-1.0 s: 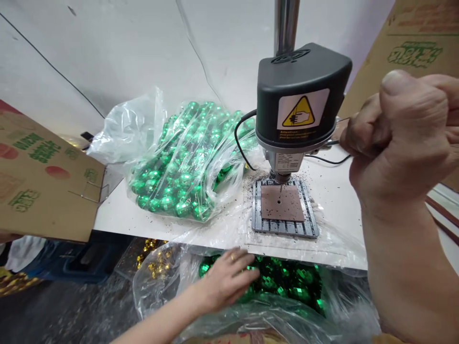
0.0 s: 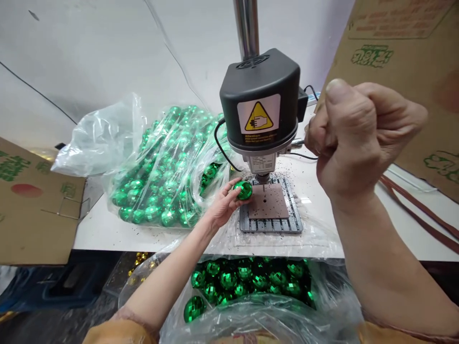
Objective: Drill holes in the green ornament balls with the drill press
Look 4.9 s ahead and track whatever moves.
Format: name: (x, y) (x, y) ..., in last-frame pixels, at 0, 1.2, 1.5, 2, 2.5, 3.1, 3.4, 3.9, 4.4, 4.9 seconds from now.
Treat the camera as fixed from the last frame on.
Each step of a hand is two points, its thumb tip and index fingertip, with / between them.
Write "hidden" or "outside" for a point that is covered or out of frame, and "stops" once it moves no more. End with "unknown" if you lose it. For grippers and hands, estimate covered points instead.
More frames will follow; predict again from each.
drill press feed lever: (305, 142) (309, 142) (306, 145) (302, 151) (302, 154) (301, 148) (300, 145) (302, 147) (302, 144) (305, 145)
green faceted ornament ball: (243, 190) (265, 197) (265, 196) (266, 197) (266, 196) (266, 196) (253, 205) hidden hidden hidden
left hand: (241, 186)/(240, 178) (273, 205)/(266, 187) (274, 205)/(266, 187) (272, 206)/(266, 187) (272, 206)/(266, 187) (274, 205)/(264, 187) (264, 216)/(256, 199) (237, 317)/(253, 302) (211, 180)/(215, 176) (224, 175)/(224, 171)
right hand: (328, 88)/(333, 143) (330, 87)/(336, 142) (327, 119)/(342, 166) (320, 157)/(343, 187) (312, 174)/(348, 195) unknown

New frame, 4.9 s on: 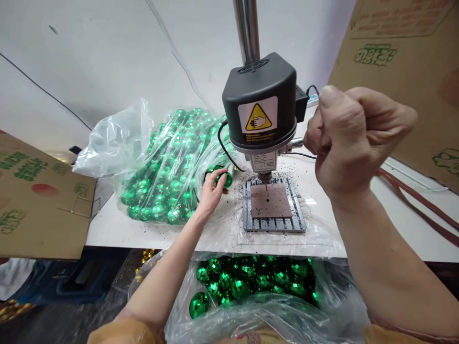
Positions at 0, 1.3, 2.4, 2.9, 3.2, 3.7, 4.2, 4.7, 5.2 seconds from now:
green faceted ornament ball: (223, 179) (267, 190) (269, 196) (269, 196) (269, 196) (266, 196) hidden hidden hidden
green faceted ornament ball: hidden hidden hidden hidden hidden hidden hidden (217, 173) (229, 177)
left hand: (228, 174)/(228, 171) (270, 193)/(264, 182) (273, 204)/(265, 188) (273, 205)/(265, 188) (273, 205)/(265, 188) (271, 202)/(263, 187) (231, 280)/(237, 268) (219, 186)/(227, 181) (229, 174)/(234, 168)
right hand: (323, 92)/(330, 141) (326, 90)/(338, 143) (329, 141)/(339, 178) (313, 161)/(345, 186) (310, 167)/(347, 189) (321, 106)/(339, 151) (374, 62)/(335, 132) (318, 97)/(324, 140) (321, 98)/(330, 145)

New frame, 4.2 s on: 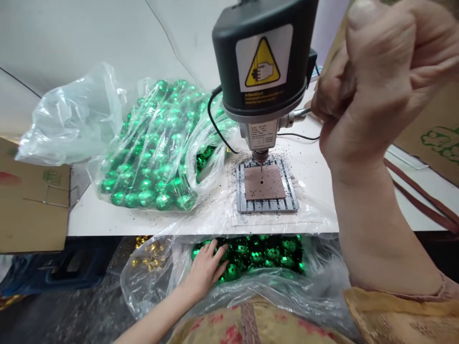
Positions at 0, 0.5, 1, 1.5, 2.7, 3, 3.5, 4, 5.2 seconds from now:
drill press feed lever: (310, 111) (311, 105) (315, 102) (315, 105) (321, 102) (320, 102) (314, 109) (310, 119) (313, 108)
green faceted ornament ball: hidden (207, 155) (221, 160) (239, 174) (259, 175) (262, 178) (263, 177) (263, 178) (249, 189)
left hand: (225, 259)/(230, 249) (210, 169)/(218, 165) (220, 156)/(225, 149) (236, 164)/(240, 162) (265, 181)/(258, 166) (269, 184)/(262, 168) (270, 186)/(261, 168) (270, 185)/(261, 169) (260, 198)/(249, 182)

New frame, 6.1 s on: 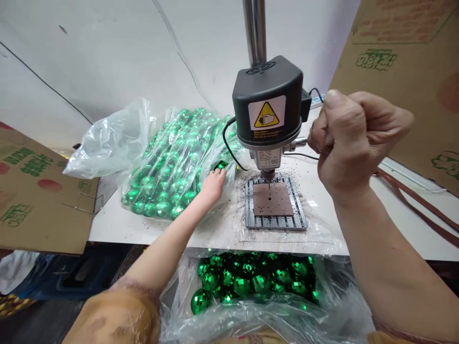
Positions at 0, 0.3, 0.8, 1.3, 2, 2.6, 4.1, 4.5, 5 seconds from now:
green faceted ornament ball: hidden hidden (242, 194) (250, 198) (262, 189) (270, 194) (271, 194) (267, 196) (249, 200)
left hand: (216, 183)/(225, 179) (215, 179)/(219, 173) (248, 201)/(246, 183) (252, 197)/(245, 189) (266, 191)/(255, 182) (278, 202)/(270, 185) (278, 203)/(268, 186) (275, 203)/(264, 187) (258, 206)/(243, 194)
right hand: (328, 96)/(329, 143) (329, 96)/(330, 143) (331, 93)/(332, 143) (329, 96)/(332, 143) (331, 92)/(333, 143) (333, 91)/(335, 141) (315, 160)/(340, 186) (317, 75)/(327, 115) (322, 74)/(331, 117)

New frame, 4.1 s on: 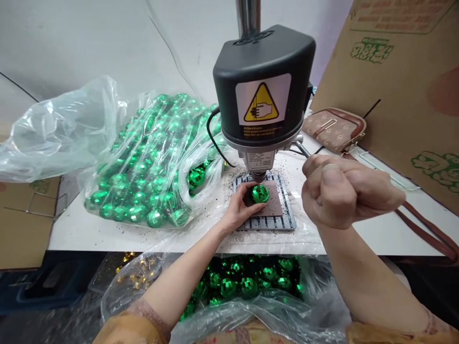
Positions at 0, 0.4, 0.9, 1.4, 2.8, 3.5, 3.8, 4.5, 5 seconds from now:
drill press feed lever: (304, 152) (309, 134) (306, 137) (308, 139) (312, 138) (318, 139) (318, 140) (309, 147) (307, 150)
green faceted ornament ball: (260, 194) (256, 196) (237, 203) (231, 211) hidden hidden hidden hidden hidden
green faceted ornament ball: hidden hidden hidden hidden (224, 178) (254, 190) (260, 193) stops
left hand: (267, 204)/(257, 185) (264, 204)/(253, 187) (247, 209)/(230, 197) (243, 216)/(230, 206) (224, 175)/(224, 167) (256, 189)/(252, 180) (265, 198)/(258, 184) stops
right hand: (318, 167)/(344, 198) (336, 48)/(345, 110) (346, 45)/(350, 113) (348, 47)/(350, 117) (350, 48)/(341, 121) (358, 30)/(348, 119) (363, 28)/(348, 119) (343, 134)/(350, 180) (330, 161)/(349, 191)

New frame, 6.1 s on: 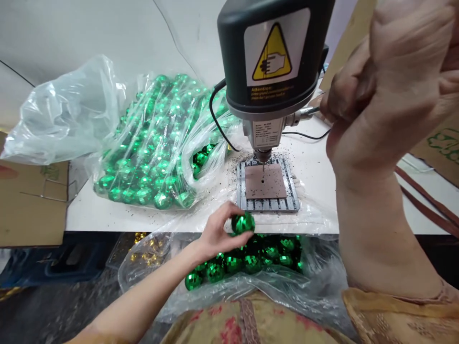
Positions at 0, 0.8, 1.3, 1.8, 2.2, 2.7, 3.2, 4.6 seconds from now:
drill press feed lever: (319, 110) (316, 107) (321, 103) (327, 103) (328, 103) (327, 102) (321, 110) (320, 106)
green faceted ornament ball: hidden hidden (211, 157) (248, 168) (259, 172) (263, 176) (263, 176) (254, 182)
left hand: (250, 231)/(244, 217) (198, 166)/(210, 164) (217, 166)/(217, 152) (248, 167)/(242, 161) (262, 177)/(253, 165) (269, 182)/(261, 168) (269, 183)/(260, 169) (261, 186)/(251, 175)
right hand: outside/(389, 77) (380, 24)/(362, 105) (378, 27)/(358, 114) (378, 26)/(366, 114) (382, 24)/(364, 114) (381, 26)/(368, 114) (372, 87)/(364, 146) (380, 3)/(379, 89)

